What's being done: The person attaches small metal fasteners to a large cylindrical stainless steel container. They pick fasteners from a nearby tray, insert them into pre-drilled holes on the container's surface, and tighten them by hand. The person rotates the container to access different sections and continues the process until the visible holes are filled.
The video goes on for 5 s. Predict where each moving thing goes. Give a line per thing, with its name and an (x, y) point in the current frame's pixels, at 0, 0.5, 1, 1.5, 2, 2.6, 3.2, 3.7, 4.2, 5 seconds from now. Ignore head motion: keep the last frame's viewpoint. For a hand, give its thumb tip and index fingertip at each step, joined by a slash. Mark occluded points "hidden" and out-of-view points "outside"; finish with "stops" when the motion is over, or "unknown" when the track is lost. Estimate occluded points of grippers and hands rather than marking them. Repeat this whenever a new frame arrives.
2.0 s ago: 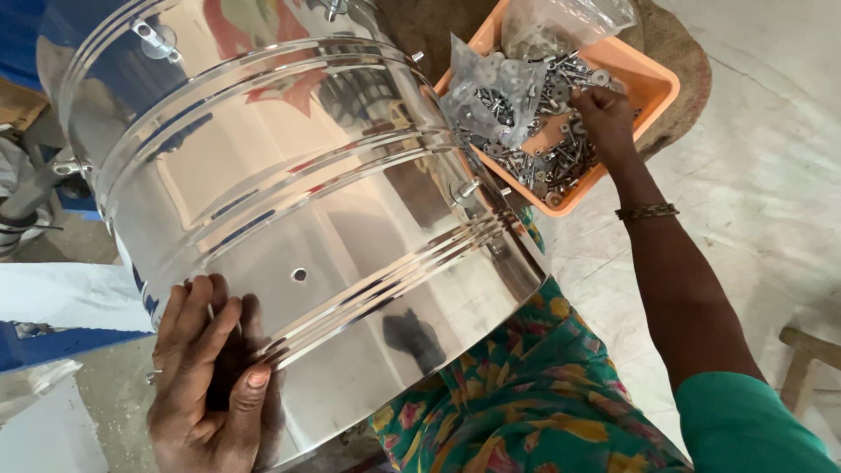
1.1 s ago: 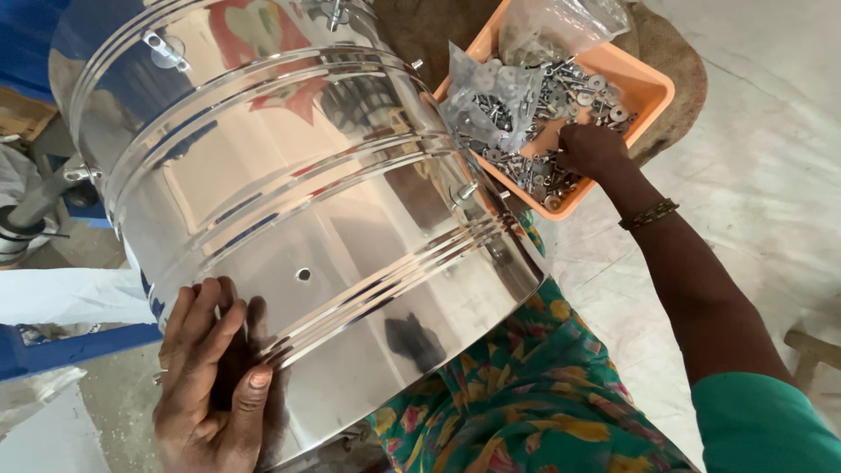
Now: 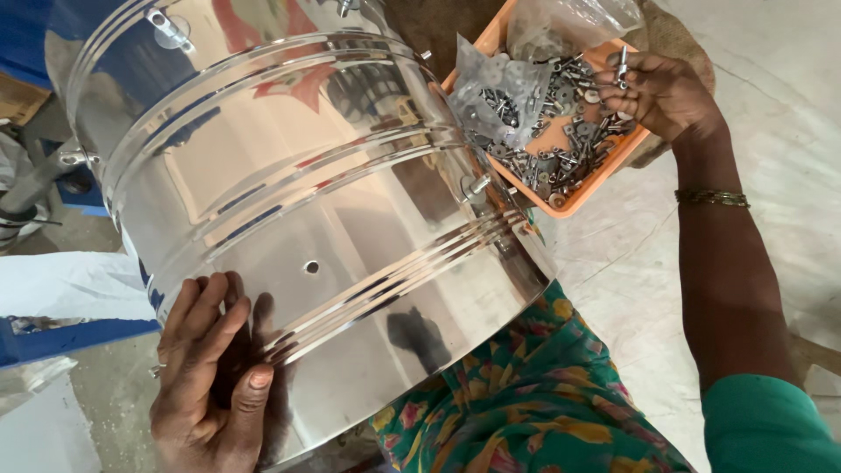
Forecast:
large stainless steel cylinder: (310, 208) (314, 210) (322, 205) (325, 198) (303, 181) stops
small metal eye bolt: (622, 68) hidden hidden hidden hidden (224, 163) (192, 240) (222, 274) (222, 296) (218, 302)
flat round metal washer: hidden hidden hidden (512, 77) (185, 320) (43, 386) (142, 305) (175, 314) (211, 319) (218, 330)
left hand: (270, 360)/(241, 302) (275, 360)/(246, 302) (274, 357)/(246, 299) (266, 341)/(240, 293) (198, 322)/(194, 303) (45, 391)/(70, 378) (152, 316)/(165, 286) (181, 315)/(185, 286) (203, 315)/(206, 291) (201, 321)/(175, 327)
right hand: (632, 71)/(617, 63) (625, 119)/(635, 116) (629, 121)/(634, 122) (524, 82)/(528, 94) (209, 307)/(206, 290) (261, 157)/(216, 119) (226, 214)/(214, 211) (242, 239)/(233, 238) (242, 253)/(231, 258) (232, 265)/(222, 265)

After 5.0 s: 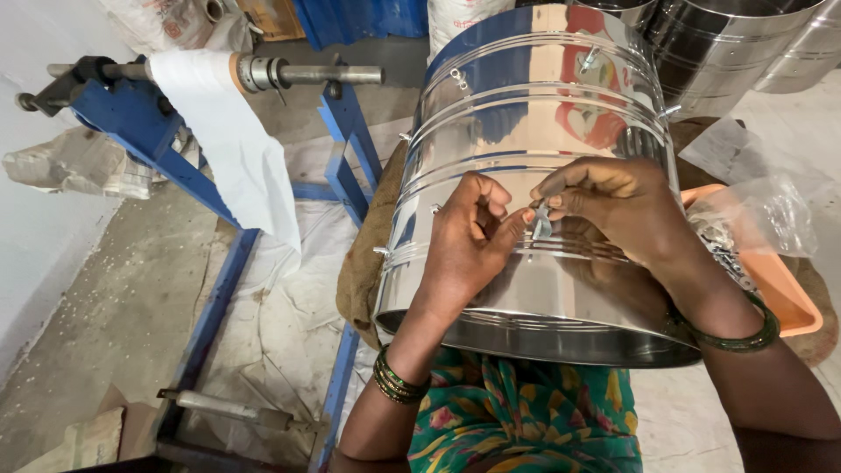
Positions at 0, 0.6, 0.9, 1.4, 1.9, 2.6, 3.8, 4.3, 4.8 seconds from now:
small metal eye bolt: (541, 212) (538, 208) (537, 200) (571, 164) (620, 210) (616, 214) (572, 212) (572, 212) (538, 204)
flat round metal washer: (541, 226) (534, 218) (530, 212) (568, 164) (606, 215) (606, 222) (572, 217) (572, 217) (538, 208)
left hand: (531, 214)/(508, 206) (534, 224)/(524, 216) (528, 216)/(522, 211) (535, 224)/(524, 199) (528, 222)/(523, 208) (528, 225)/(524, 213) (447, 302)/(496, 248) (491, 320)/(462, 235) (536, 227)/(523, 178)
right hand: (555, 198)/(544, 194) (555, 196)/(543, 187) (556, 192)/(539, 187) (591, 161)/(577, 159) (641, 203)/(630, 204) (626, 225)/(623, 189) (689, 309)/(703, 280) (670, 328)/(686, 283) (530, 341)/(522, 338)

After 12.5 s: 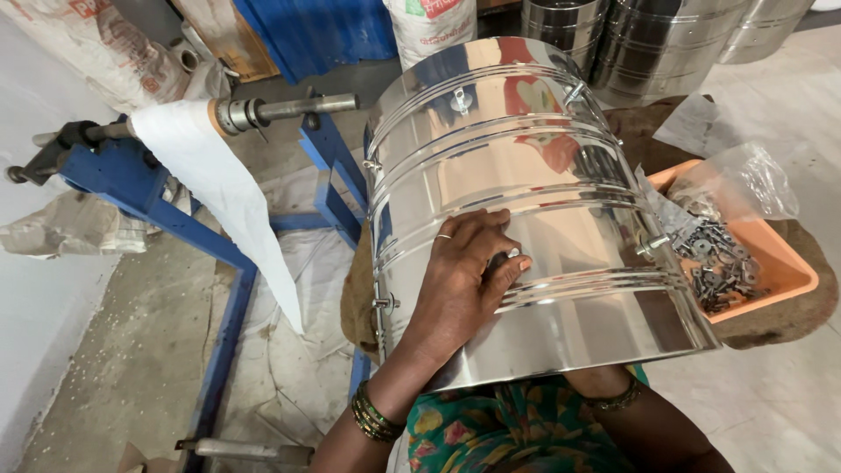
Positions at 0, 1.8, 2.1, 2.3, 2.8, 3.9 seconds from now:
large stainless steel cylinder: (519, 213) (518, 216) (517, 218) (523, 219) (502, 225) (492, 210)
small metal eye bolt: (513, 252) (514, 256) (513, 256) (515, 255) (471, 283) hidden
left hand: (527, 268)/(510, 250) (527, 272)/(512, 252) (523, 273)/(513, 254) (528, 272)/(515, 251) (472, 382)/(433, 294) (350, 328)/(347, 324)

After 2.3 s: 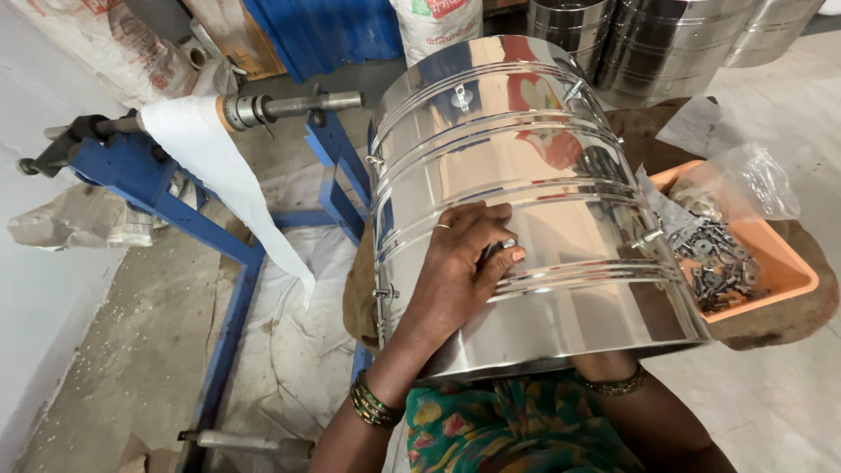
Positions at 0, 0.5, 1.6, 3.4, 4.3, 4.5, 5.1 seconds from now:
large stainless steel cylinder: (516, 208) (499, 218) (489, 203) (494, 194) (473, 187) (474, 187) (453, 172)
small metal eye bolt: (509, 243) (465, 269) hidden hidden hidden hidden hidden
left hand: (520, 259)/(508, 239) (465, 366)/(428, 280) (348, 318)/(345, 314) (330, 142)/(323, 124) (430, 150)/(411, 174) (429, 140)/(411, 165) (354, 208)/(354, 231)
right hand: (582, 288)/(557, 275) (609, 352)/(599, 365) (657, 240)/(666, 241) (618, 75)/(626, 66) (590, 125)/(583, 151) (592, 117)/(585, 146) (503, 140)/(538, 173)

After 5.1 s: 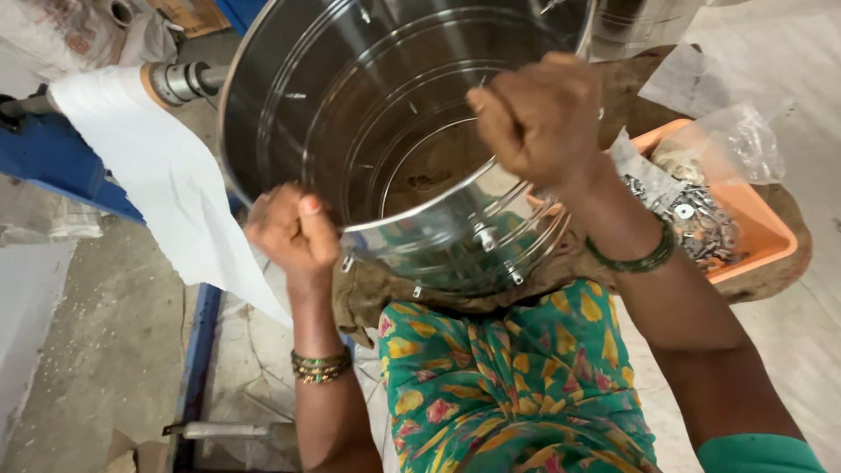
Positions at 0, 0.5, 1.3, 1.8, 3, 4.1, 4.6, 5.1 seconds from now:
large stainless steel cylinder: (420, 138) (368, 155) (343, 267) (276, 290) (456, 196) (455, 197) (467, 197) (447, 197)
left hand: (308, 191)/(315, 217) (177, 326)/(220, 303) (192, 404)/(232, 394) outside (311, 312)/(322, 333) (309, 312)/(335, 331) (315, 317)/(337, 332) (319, 333)/(353, 340)
right hand: (475, 95)/(519, 132) (413, 266)/(412, 249) (548, 167)/(536, 170) (575, 183)/(563, 212) (666, 195)/(683, 177) (571, 283)/(590, 279) (599, 200)/(607, 190) (554, 148)/(593, 157)

